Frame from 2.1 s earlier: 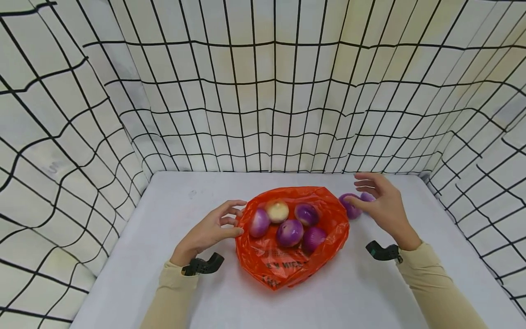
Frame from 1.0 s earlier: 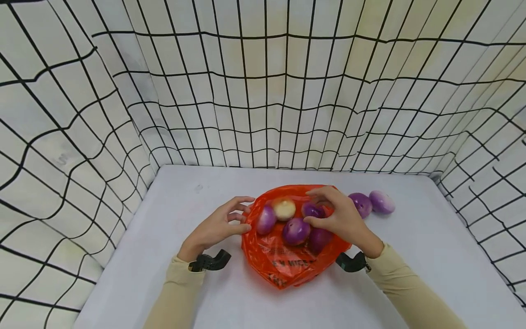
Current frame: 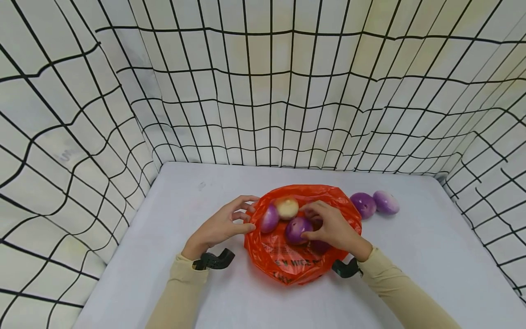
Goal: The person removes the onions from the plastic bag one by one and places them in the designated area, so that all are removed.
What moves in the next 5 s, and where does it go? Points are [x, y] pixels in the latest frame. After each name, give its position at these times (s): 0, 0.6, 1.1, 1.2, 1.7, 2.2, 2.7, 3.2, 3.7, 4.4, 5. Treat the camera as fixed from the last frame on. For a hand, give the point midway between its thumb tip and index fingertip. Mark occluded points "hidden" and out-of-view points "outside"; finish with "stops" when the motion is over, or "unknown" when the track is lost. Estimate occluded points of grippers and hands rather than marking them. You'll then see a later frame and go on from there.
large purple onion: [298, 230] [296, 234] [295, 236] [296, 235] [302, 226] [316, 218] [333, 213] [354, 207] [377, 206] [395, 216] [386, 227]
right hand: [290, 223] [283, 232] [283, 234] [284, 233] [292, 224] [306, 216] [323, 210] [343, 205] [362, 204] [377, 213] [366, 224]

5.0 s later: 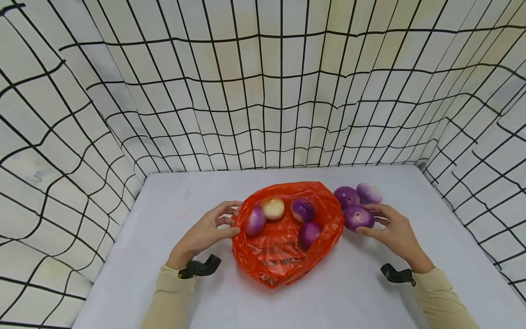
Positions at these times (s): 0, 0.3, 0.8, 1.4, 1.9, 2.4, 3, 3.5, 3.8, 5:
large purple onion: [358, 218] [357, 223] [354, 223] [348, 237] stops
right hand: [349, 218] [346, 221] [344, 220] [347, 218] [345, 211] [332, 210] [306, 215] [294, 222] [296, 227] [296, 237]

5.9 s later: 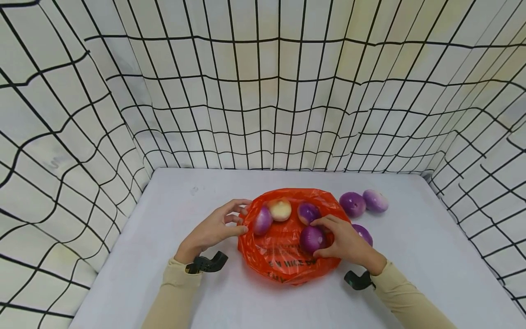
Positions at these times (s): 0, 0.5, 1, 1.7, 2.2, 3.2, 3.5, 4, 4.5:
dark magenta onion: [313, 239] [319, 231] [335, 221] [364, 214] [379, 214] [389, 223] [388, 226] [387, 227] [378, 223]
right hand: [301, 239] [308, 231] [325, 221] [354, 213] [367, 213] [378, 224] stops

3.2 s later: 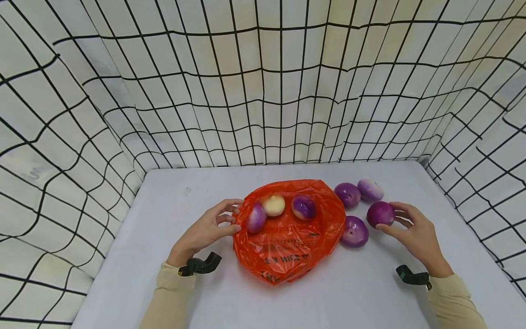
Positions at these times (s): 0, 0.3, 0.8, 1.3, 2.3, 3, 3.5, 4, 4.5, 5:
right hand: [372, 215] [371, 217] [370, 218] [371, 217] [340, 199] [303, 196] [288, 201] [286, 205] [284, 206] [281, 209]

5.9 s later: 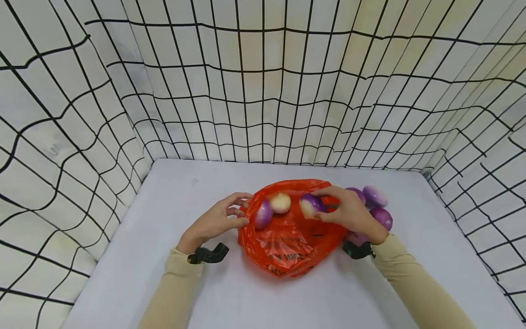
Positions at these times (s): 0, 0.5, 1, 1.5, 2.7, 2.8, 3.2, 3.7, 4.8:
purple and cream onion: [311, 207] [328, 201] [345, 198] [367, 197] [404, 202] [404, 203] [404, 206] [401, 210] [396, 211]
right hand: [303, 205] [320, 201] [338, 197] [358, 196] [395, 200] [396, 202] [394, 204] [391, 208] [387, 201]

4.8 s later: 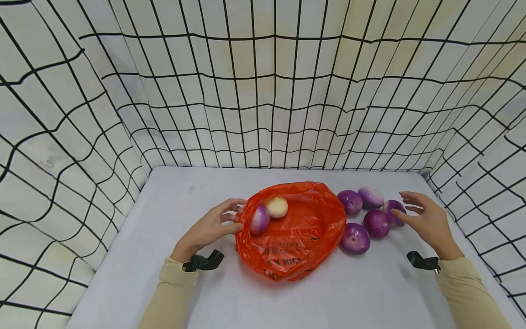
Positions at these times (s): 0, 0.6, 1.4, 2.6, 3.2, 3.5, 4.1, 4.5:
right hand: [384, 203] [352, 196] [309, 192] [266, 206] [261, 207] [261, 206] [262, 205] [265, 205]

